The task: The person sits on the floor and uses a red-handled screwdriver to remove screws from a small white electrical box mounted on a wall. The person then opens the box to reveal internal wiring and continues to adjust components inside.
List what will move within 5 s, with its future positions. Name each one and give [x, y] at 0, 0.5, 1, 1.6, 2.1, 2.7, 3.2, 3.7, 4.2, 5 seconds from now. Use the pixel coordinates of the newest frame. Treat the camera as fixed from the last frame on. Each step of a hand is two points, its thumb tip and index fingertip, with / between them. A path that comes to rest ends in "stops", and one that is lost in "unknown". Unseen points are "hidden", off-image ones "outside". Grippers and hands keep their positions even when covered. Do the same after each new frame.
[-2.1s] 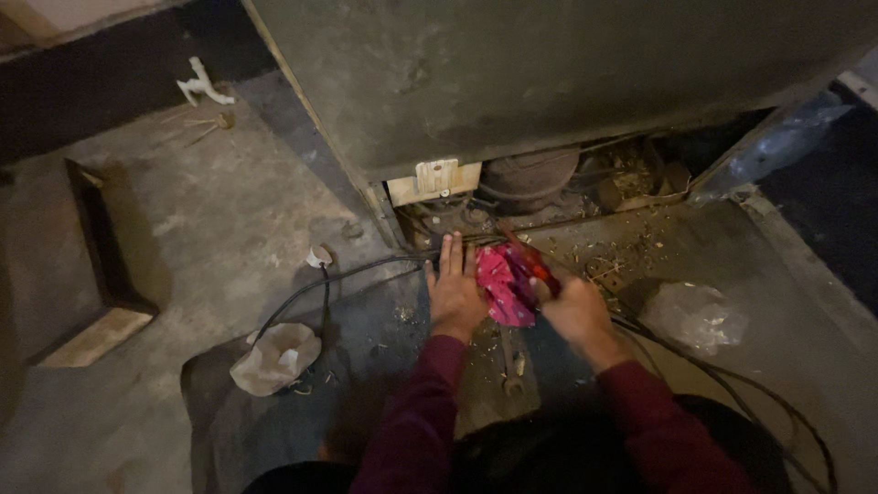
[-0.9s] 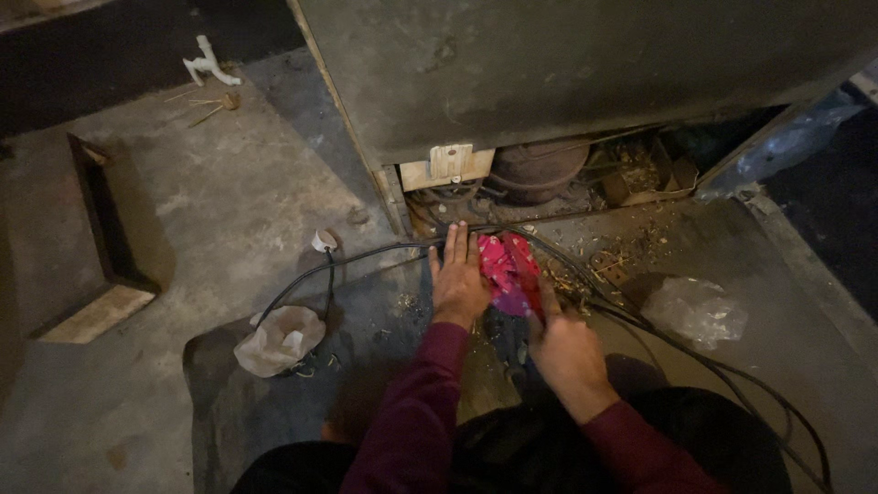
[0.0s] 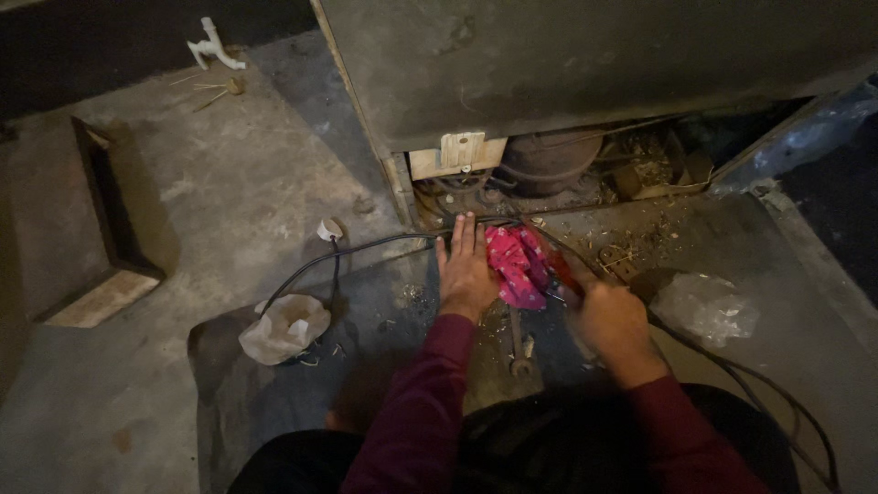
red-handled screwdriver: [557, 263] [551, 265] [556, 261] [568, 270] [583, 265] [600, 244] [580, 238] [588, 237] [592, 222] [595, 228]
right hand: [563, 294]/[574, 259] [556, 299]/[566, 252] [563, 296]/[574, 261] [572, 299]/[603, 313] [593, 283]/[608, 285] [600, 264]/[621, 251] [559, 250]/[566, 259] [575, 255]/[586, 253] [579, 238]/[588, 238] [575, 245]/[581, 240]

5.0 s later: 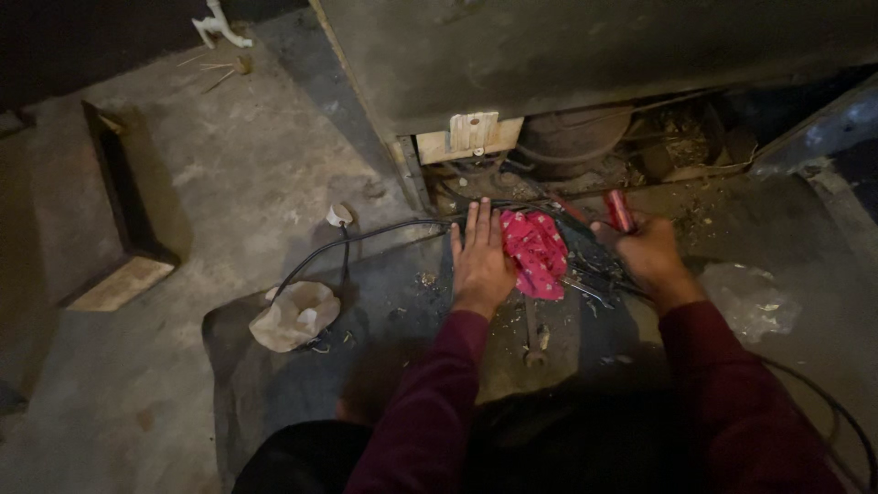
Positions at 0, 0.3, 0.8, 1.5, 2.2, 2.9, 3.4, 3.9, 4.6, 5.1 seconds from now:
red-handled screwdriver: [619, 213] [623, 230] [614, 259] [555, 294] [548, 307] [526, 301] [520, 303] [512, 311] [512, 304] [523, 309]
left hand: [508, 259]/[492, 204] [509, 257]/[493, 204] [546, 299]/[543, 281] [486, 302]/[498, 286] [488, 306]/[500, 300] [420, 264]/[423, 251] [436, 258]/[437, 253] [453, 259]/[451, 255] [478, 271]/[486, 264] [490, 272]/[494, 262]
right hand: [597, 230]/[603, 225] [600, 246]/[603, 241] [587, 277]/[594, 288] [559, 315]/[559, 283] [563, 328]/[553, 297] [536, 315]/[523, 294] [529, 313]/[516, 295] [527, 313]/[516, 323] [523, 314]/[514, 302] [518, 322]/[523, 302]

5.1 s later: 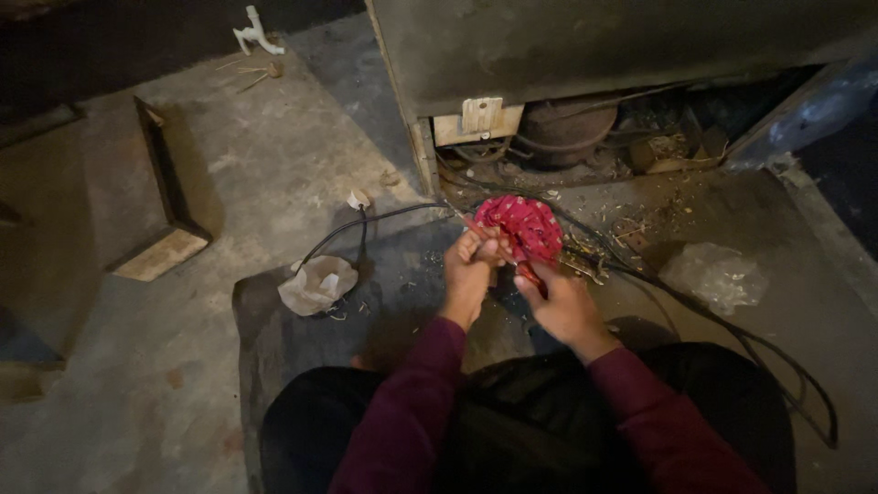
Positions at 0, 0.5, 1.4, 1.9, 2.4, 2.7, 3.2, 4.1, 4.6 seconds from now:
red-handled screwdriver: [523, 272] [517, 275] [508, 276] [517, 271] [514, 275] [521, 265] [547, 243] [566, 226] [551, 227]
left hand: [494, 240]/[498, 232] [457, 218]/[478, 220] [455, 220]/[478, 226] [480, 223]/[476, 202] [488, 229]/[461, 193] [485, 247]/[450, 211] [513, 261]/[509, 237] [514, 266]/[514, 240] [521, 265]/[517, 240]
right hand: [518, 279]/[522, 266] [515, 285]/[514, 267] [511, 282]/[509, 292] [518, 282]/[515, 276] [518, 286]/[510, 282] [528, 274]/[520, 267] [544, 253]/[552, 234] [577, 217]/[563, 218] [563, 222]/[549, 222]

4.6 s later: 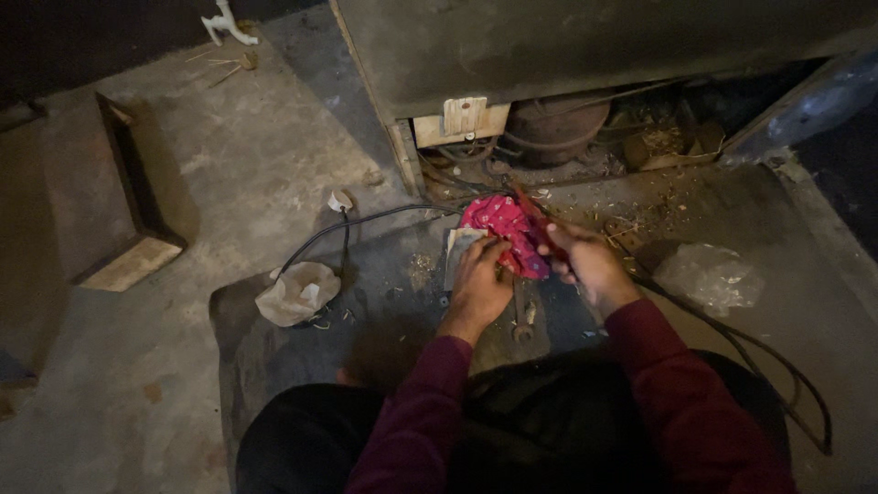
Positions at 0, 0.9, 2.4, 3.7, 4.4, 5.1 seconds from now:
left hand: [511, 271]/[508, 244] [506, 270]/[506, 241] [491, 293]/[490, 241] [473, 277]/[461, 226] [483, 282]/[474, 226] [488, 270]/[482, 216]
right hand: [555, 226]/[541, 225] [554, 243]/[545, 226] [550, 237]/[551, 219] [555, 256]/[567, 226] [544, 247]/[559, 220] [561, 257]/[581, 229]

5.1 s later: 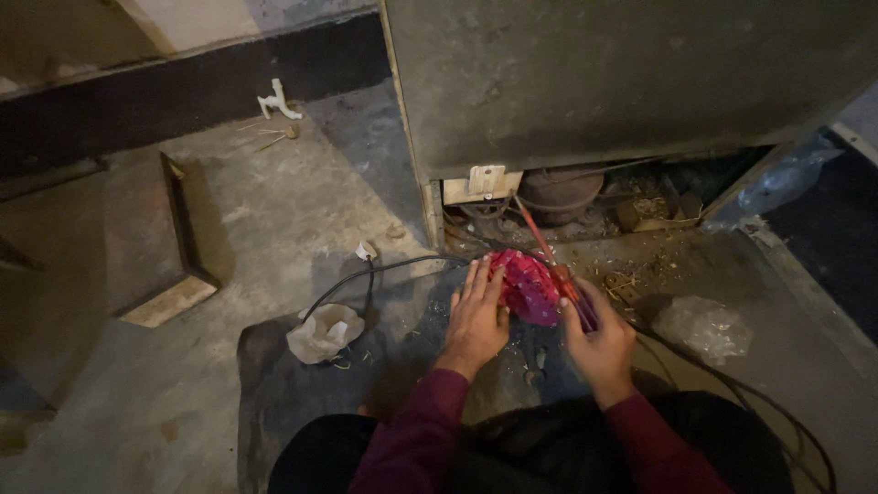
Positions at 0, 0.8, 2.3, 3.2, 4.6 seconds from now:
red-handled screwdriver: [562, 279] [534, 291] [487, 303] [489, 308] [496, 303]
left hand: [502, 312]/[498, 266] [500, 314]/[496, 265] [473, 285]/[476, 275] [483, 286]/[479, 277] [494, 294]/[492, 285]
right hand: [566, 298]/[582, 276] [541, 314]/[552, 290] [500, 342]/[504, 308] [500, 343]/[497, 312] [508, 330]/[507, 326]

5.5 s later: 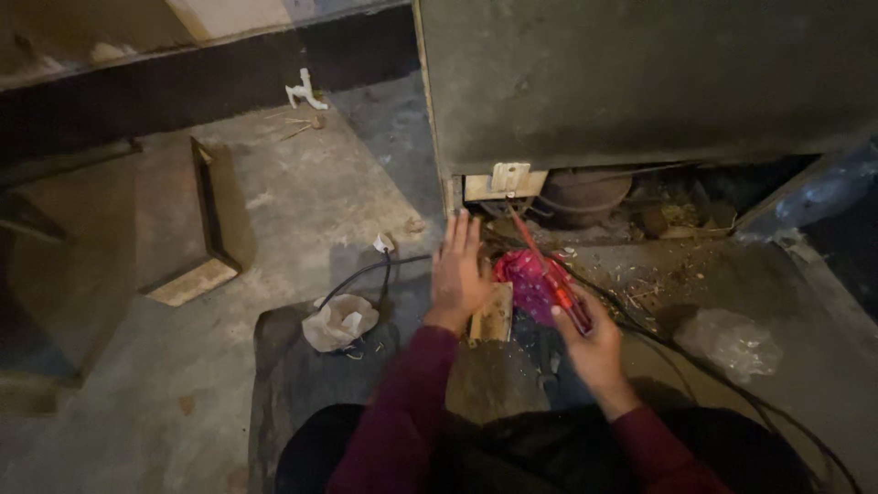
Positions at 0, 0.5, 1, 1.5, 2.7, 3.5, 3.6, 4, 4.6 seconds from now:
red-handled screwdriver: [556, 280] [555, 281] [576, 274] [568, 237] [584, 236] [583, 239] [582, 240] [581, 240] [559, 267]
left hand: [481, 262]/[471, 215] [483, 260]/[465, 218] [500, 286]/[476, 235] [509, 279]/[497, 239] [498, 231]/[492, 190] [505, 234]/[498, 180] stops
right hand: [555, 308]/[567, 282] [557, 304]/[572, 284] [583, 291]/[603, 273] [552, 244]/[571, 237] [597, 270]/[629, 244] [594, 274]/[629, 253] [593, 276]/[629, 252] [593, 279]/[627, 255] [558, 310]/[574, 273]

